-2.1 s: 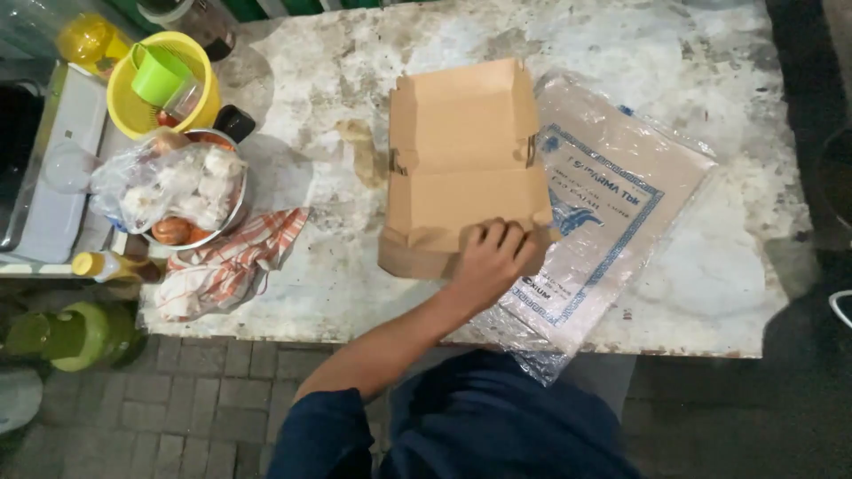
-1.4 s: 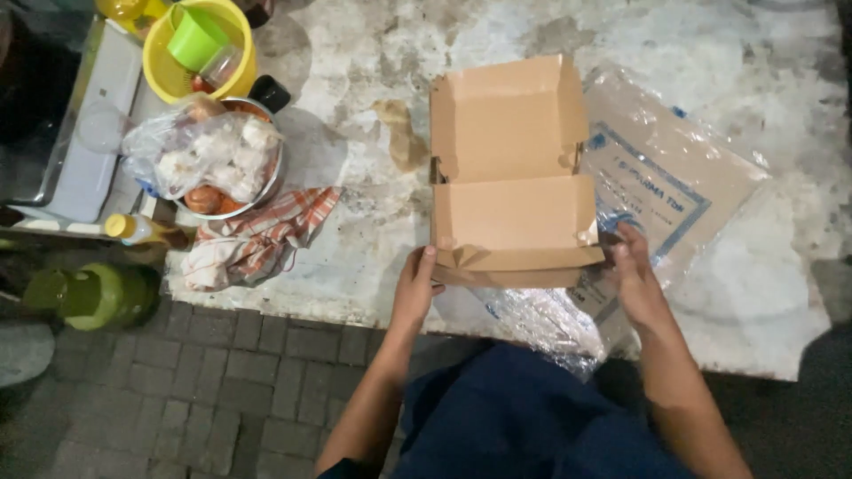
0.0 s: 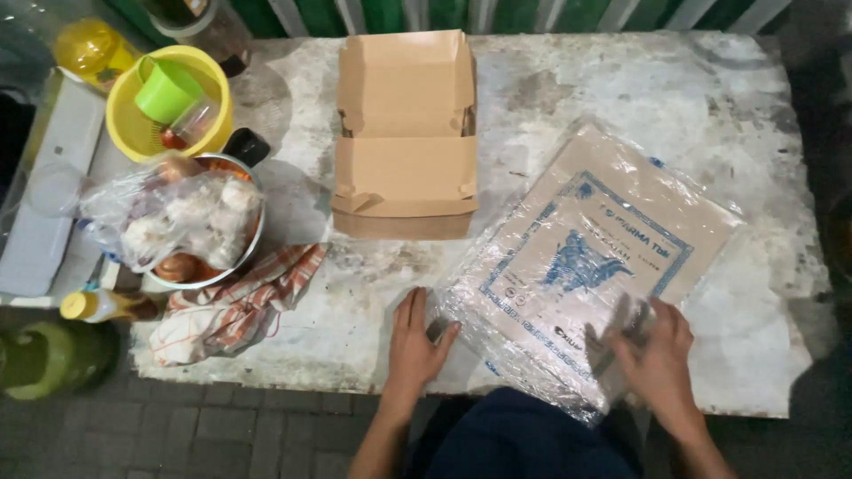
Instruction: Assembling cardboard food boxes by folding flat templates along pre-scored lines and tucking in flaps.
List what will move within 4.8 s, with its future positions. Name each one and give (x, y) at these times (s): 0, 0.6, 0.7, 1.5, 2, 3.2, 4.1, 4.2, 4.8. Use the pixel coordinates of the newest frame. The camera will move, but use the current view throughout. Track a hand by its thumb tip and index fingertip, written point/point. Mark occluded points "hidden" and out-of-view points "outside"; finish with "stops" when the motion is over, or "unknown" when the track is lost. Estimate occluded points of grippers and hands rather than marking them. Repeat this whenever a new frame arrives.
plastic-wrapped brown paper pack with blue elephant print: (586, 263) (622, 248) (645, 192) (654, 180) stops
foldable brown cardboard food box: hidden hidden hidden hidden (406, 135) (407, 117) (379, 72) (316, 62) (639, 256)
left hand: (451, 321)/(425, 289) (509, 293)/(499, 274) (536, 274)/(529, 255) (429, 216)/(440, 199) (436, 222)/(442, 197) (421, 198)/(421, 190) (372, 143)/(372, 136) (318, 132)/(310, 116) (532, 283)/(527, 279)
right hand: (598, 332)/(633, 296) (696, 271)/(698, 259) (725, 214)/(735, 199) (587, 297)/(587, 285) (579, 300)/(577, 293) (574, 295)/(571, 287) (451, 242)/(457, 206) (452, 240)/(460, 203) (711, 259)/(669, 230)

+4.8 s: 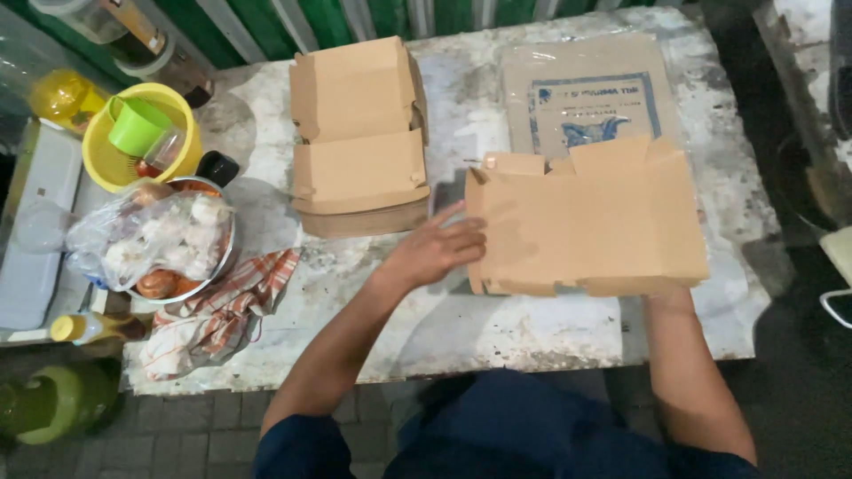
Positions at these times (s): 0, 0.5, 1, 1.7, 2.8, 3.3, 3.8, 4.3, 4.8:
foldable brown cardboard food box: (586, 220) (558, 198) (508, 200) (504, 203) (564, 266) stops
left hand: (483, 255)/(479, 253) (519, 248)/(523, 225) (517, 293)/(518, 292) (511, 291)/(516, 286) (487, 295)/(482, 281) (485, 277)/(483, 277) (484, 289)/(485, 287) (483, 289)/(487, 288) (478, 293)/(472, 280)
right hand: (657, 215)/(620, 195) (601, 254)/(590, 243) (552, 265)/(548, 272) (541, 282)/(546, 279) (509, 295)/(513, 283) (505, 276)/(504, 275) (496, 279)/(494, 279) (494, 283)/(489, 273) (483, 290)/(482, 274)

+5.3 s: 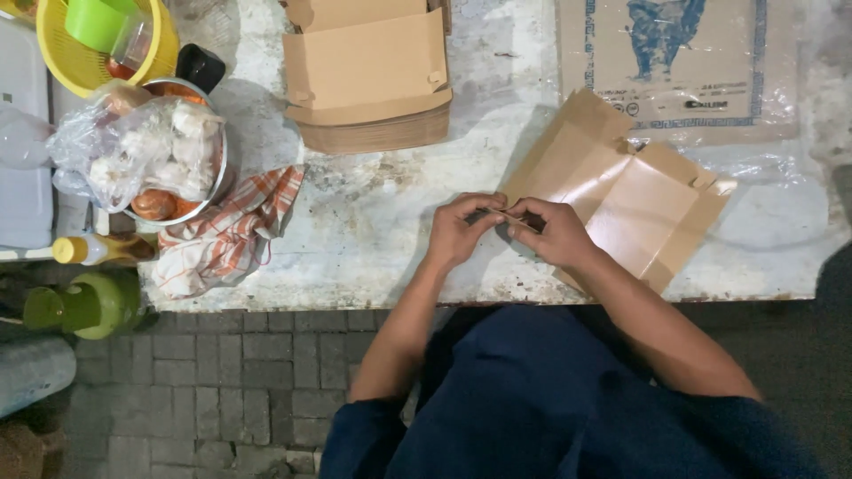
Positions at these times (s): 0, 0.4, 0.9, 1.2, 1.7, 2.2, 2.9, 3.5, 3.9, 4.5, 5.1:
foldable brown cardboard food box: (612, 193) (619, 192) (591, 200) (572, 151) (532, 172) (499, 214) (492, 221) (489, 219) (487, 216) (480, 218) (474, 219)
left hand: (502, 211)/(499, 196) (525, 216)/(521, 183) (506, 137)/(525, 124) (557, 99)/(585, 55) (596, 223)/(609, 212) (557, 219)/(576, 200) (575, 219)/(580, 213) (571, 222)/(576, 216) (575, 221)/(578, 211) (567, 222)/(572, 212) (556, 221)/(556, 219)
right hand: (509, 227)/(509, 212) (510, 231)/(508, 215) (648, 136)/(695, 87) (637, 164)/(664, 122) (633, 198)/(641, 169) (636, 196)/(636, 187) (605, 223)/(605, 222) (590, 218)/(596, 204) (579, 217)/(603, 205) (581, 206)/(588, 199) (568, 203)/(568, 196)

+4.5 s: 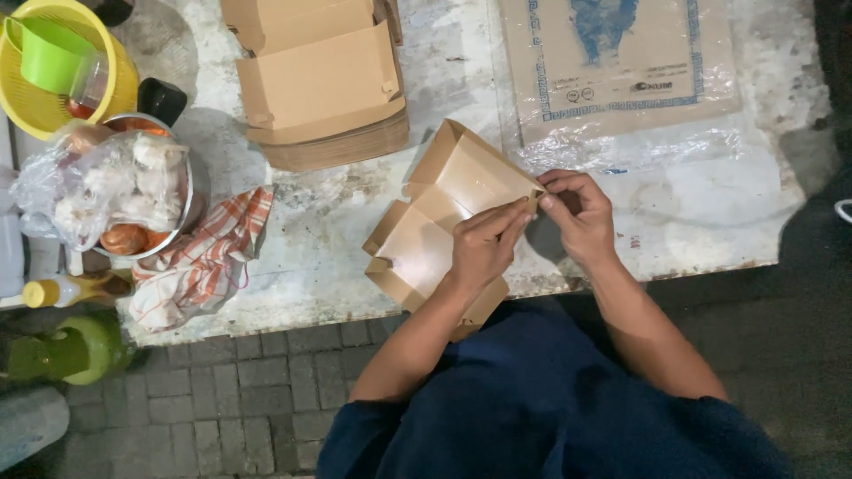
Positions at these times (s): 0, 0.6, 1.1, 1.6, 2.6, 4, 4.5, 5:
plastic-wrapped brown paper pack with blue elephant print: (616, 53) (616, 53) (616, 53) (616, 53) (616, 53) (616, 53) (616, 53) (629, 20)
foldable brown cardboard food box: (446, 220) (441, 220) (442, 204) (445, 193) (454, 171) (459, 182) (505, 187) (513, 169)
left hand: (529, 214)/(532, 204) (520, 214)/(520, 212) (481, 192)/(474, 175) (489, 206)/(482, 196) (499, 220)/(496, 215) (519, 211)/(510, 226) (514, 255)/(520, 262) (455, 208)/(450, 213)
right hand: (543, 198)/(549, 190) (530, 195)/(529, 189) (511, 227)/(506, 208) (516, 211)/(527, 204) (511, 215)/(530, 207) (532, 202)/(543, 188) (573, 184)/(574, 133) (628, 139)/(615, 113)

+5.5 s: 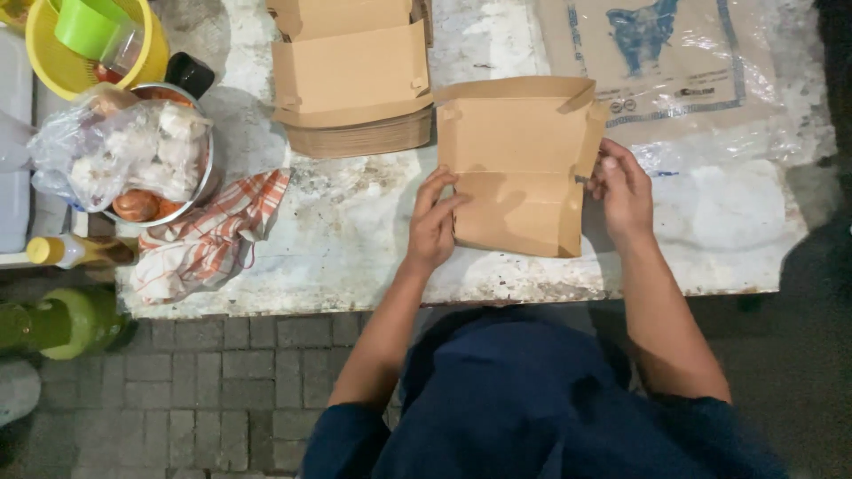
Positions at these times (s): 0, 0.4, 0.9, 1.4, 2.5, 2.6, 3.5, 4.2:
foldable brown cardboard food box: (514, 170) (508, 171) (496, 170) (535, 37) outside outside (476, 11) (473, 5)
left hand: (458, 204)/(474, 196) (457, 203)/(426, 173) (501, 228)/(483, 206) (560, 118)/(575, 98) (537, 60)/(537, 50) (536, 60)/(537, 48) (527, 78)/(523, 75) (521, 73)/(510, 103)
right hand: (611, 165)/(604, 146) (570, 185)/(575, 162) (548, 190)/(560, 170) (607, 92)/(617, 81) (578, 34)/(582, 31) (561, 49)/(576, 26) (551, 47)/(563, 48) (545, 52)/(550, 44)

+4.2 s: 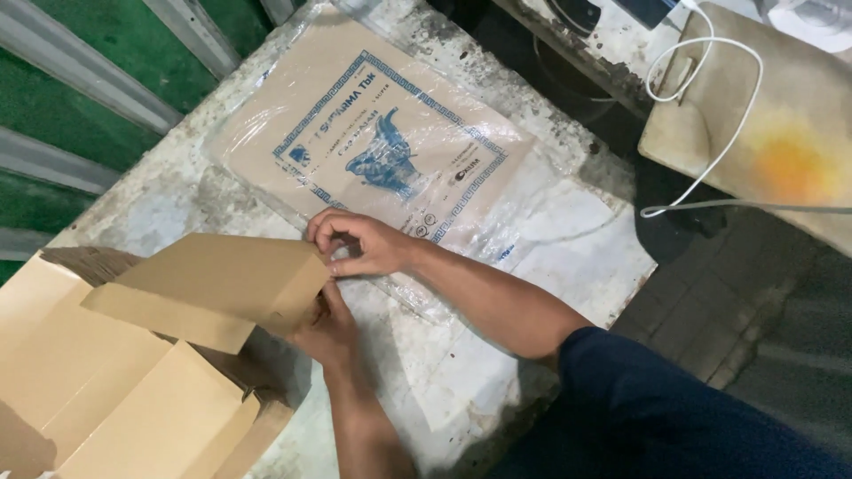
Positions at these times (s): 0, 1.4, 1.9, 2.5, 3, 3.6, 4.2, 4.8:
foldable brown cardboard food box: (220, 286) (322, 246) (326, 248) (296, 259) (289, 190) (236, 232) (223, 253) (209, 276)
left hand: (320, 280)/(335, 312) (266, 293)/(227, 281) (228, 309)/(262, 273) (253, 313)/(220, 302) (286, 308)/(258, 295) (281, 288)/(258, 289) (291, 287)/(281, 290) (293, 288)/(291, 297)
right hand: (324, 268)/(322, 255) (360, 199)/(352, 158) (377, 172)/(338, 160) (330, 217)/(366, 165) (363, 182)/(368, 171) (313, 278)/(310, 269) (309, 276)/(311, 270) (302, 287)/(302, 278)

